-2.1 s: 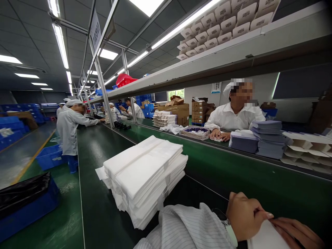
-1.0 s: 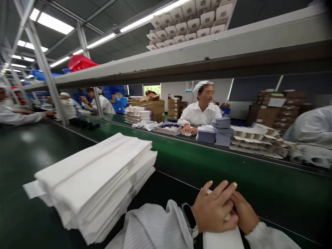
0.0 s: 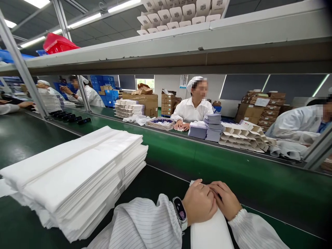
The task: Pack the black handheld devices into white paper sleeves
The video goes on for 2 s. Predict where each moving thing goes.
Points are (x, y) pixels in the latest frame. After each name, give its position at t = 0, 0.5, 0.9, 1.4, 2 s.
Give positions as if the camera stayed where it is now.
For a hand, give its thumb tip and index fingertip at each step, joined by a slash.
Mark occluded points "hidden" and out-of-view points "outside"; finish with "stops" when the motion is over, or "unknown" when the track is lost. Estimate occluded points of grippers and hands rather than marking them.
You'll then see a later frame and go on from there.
left hand: (215, 201)/(213, 197) (206, 191)/(205, 187) (210, 192)/(208, 186) (217, 196)/(222, 190) (211, 192)/(211, 196)

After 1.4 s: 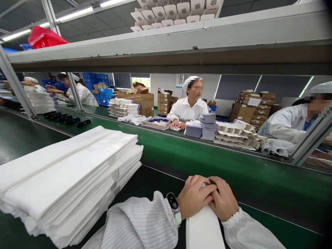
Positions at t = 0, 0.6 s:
left hand: (212, 194)/(216, 188) (206, 190)/(206, 194)

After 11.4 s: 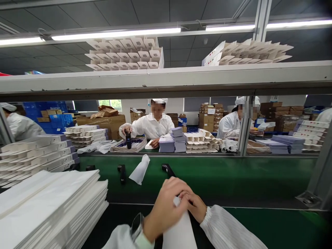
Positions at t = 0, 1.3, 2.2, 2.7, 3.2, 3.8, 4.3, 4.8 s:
black handheld device: (168, 170) (178, 166) (172, 202) hidden hidden hidden hidden hidden
black handheld device: (122, 173) (122, 173) (122, 173) (122, 173) (160, 168) (170, 169) (169, 173) (175, 176)
white paper sleeve: (179, 228) (176, 211) (164, 206) (204, 178) (224, 173) stops
white paper sleeve: hidden hidden hidden (176, 221) (176, 221) (178, 230) (179, 227) (186, 187)
left hand: (185, 200)/(191, 201) (179, 192)/(177, 202) (174, 176)/(176, 178) (175, 213)/(171, 205) (174, 214)/(170, 208) (175, 201)/(172, 204) (179, 196)/(173, 198) (173, 187)/(172, 186)
right hand: (182, 198)/(183, 207) (182, 167)/(188, 154) (182, 181)/(180, 185) (204, 163)/(205, 160) (167, 175)/(167, 169) (182, 171)/(189, 158) (179, 171)/(180, 167) (190, 159)/(188, 165)

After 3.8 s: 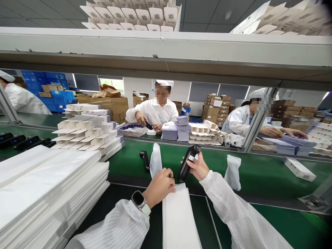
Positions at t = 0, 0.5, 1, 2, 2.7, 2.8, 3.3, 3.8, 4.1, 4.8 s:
black handheld device: (189, 163) (188, 166) (195, 173) hidden hidden hidden hidden hidden hidden hidden
black handheld device: (145, 160) (145, 160) (145, 160) (180, 156) (177, 210) (175, 216) (175, 210) hidden hidden hidden
white paper sleeve: (180, 218) (183, 217) (191, 178) (255, 176) stops
white paper sleeve: hidden hidden (180, 218) (178, 211) (179, 214) (175, 215) (173, 199) (195, 163) (245, 172) (245, 172)
left hand: (177, 188)/(174, 191) (182, 184)/(176, 186) (177, 176)/(175, 175) (172, 184)/(176, 184) (177, 172)/(176, 177) (177, 170)/(176, 177) (169, 160)/(169, 158) (177, 189)/(174, 185) (175, 191)/(175, 188) (175, 192)/(174, 190)
right hand: (187, 161)/(195, 148) (184, 160)/(184, 156) (197, 149)/(193, 156) (179, 155)/(185, 145) (180, 163)/(177, 172) (182, 163)/(178, 177) (176, 182)/(171, 173) (197, 156)/(202, 150) (193, 174)/(191, 167) (182, 200)/(178, 189)

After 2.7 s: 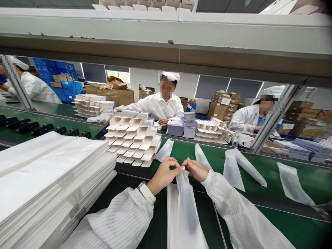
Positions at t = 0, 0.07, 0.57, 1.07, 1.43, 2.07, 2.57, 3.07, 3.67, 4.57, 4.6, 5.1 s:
white paper sleeve: (189, 210) (186, 211) (184, 195) (203, 161) (263, 173) stops
white paper sleeve: hidden hidden hidden (184, 218) (184, 218) (184, 218) (184, 218) (184, 218) (183, 223) (182, 220) (182, 219) (177, 215)
left hand: (185, 167)/(182, 172) (185, 166)/(182, 172) (177, 155)/(176, 153) (183, 185)/(180, 180) (181, 186)/(180, 183) (180, 187)/(179, 185) (179, 184)/(181, 182) (177, 183)/(178, 183) (177, 181)/(179, 182) (180, 182)/(177, 189) (180, 182)/(177, 189) (181, 185)/(182, 183)
right hand: (187, 159)/(184, 168) (189, 159)/(184, 172) (182, 177)/(177, 168) (203, 153)/(208, 148) (199, 171)/(197, 163) (188, 196)/(184, 185) (166, 193)/(161, 186) (190, 209)/(185, 198) (183, 184)/(182, 177) (186, 183)/(184, 185) (185, 183)/(184, 185) (157, 160)/(158, 157)

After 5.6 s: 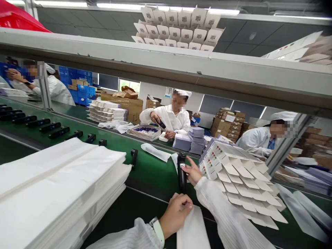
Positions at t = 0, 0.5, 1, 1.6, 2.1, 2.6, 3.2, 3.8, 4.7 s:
black handheld device: (182, 173) (210, 185) (206, 242) hidden hidden hidden hidden hidden hidden
black handheld device: (134, 158) (134, 158) (134, 158) (134, 158) (134, 158) (174, 166) (217, 175) (208, 192) hidden
white paper sleeve: (193, 230) (224, 247) (241, 248) (217, 218) (206, 171) (245, 182) stops
white paper sleeve: hidden hidden (192, 236) (192, 236) (192, 236) (192, 236) (195, 244) (197, 245) (214, 176)
left hand: (192, 203)/(193, 208) (203, 205)/(200, 213) unknown
right hand: (181, 166)/(185, 156) (207, 172)/(203, 170) (214, 196)/(194, 181) (207, 168)/(208, 174) (214, 160)/(212, 160) (167, 174)/(170, 164) (205, 173)/(210, 160) (198, 177)/(194, 175) (176, 170)/(177, 165)

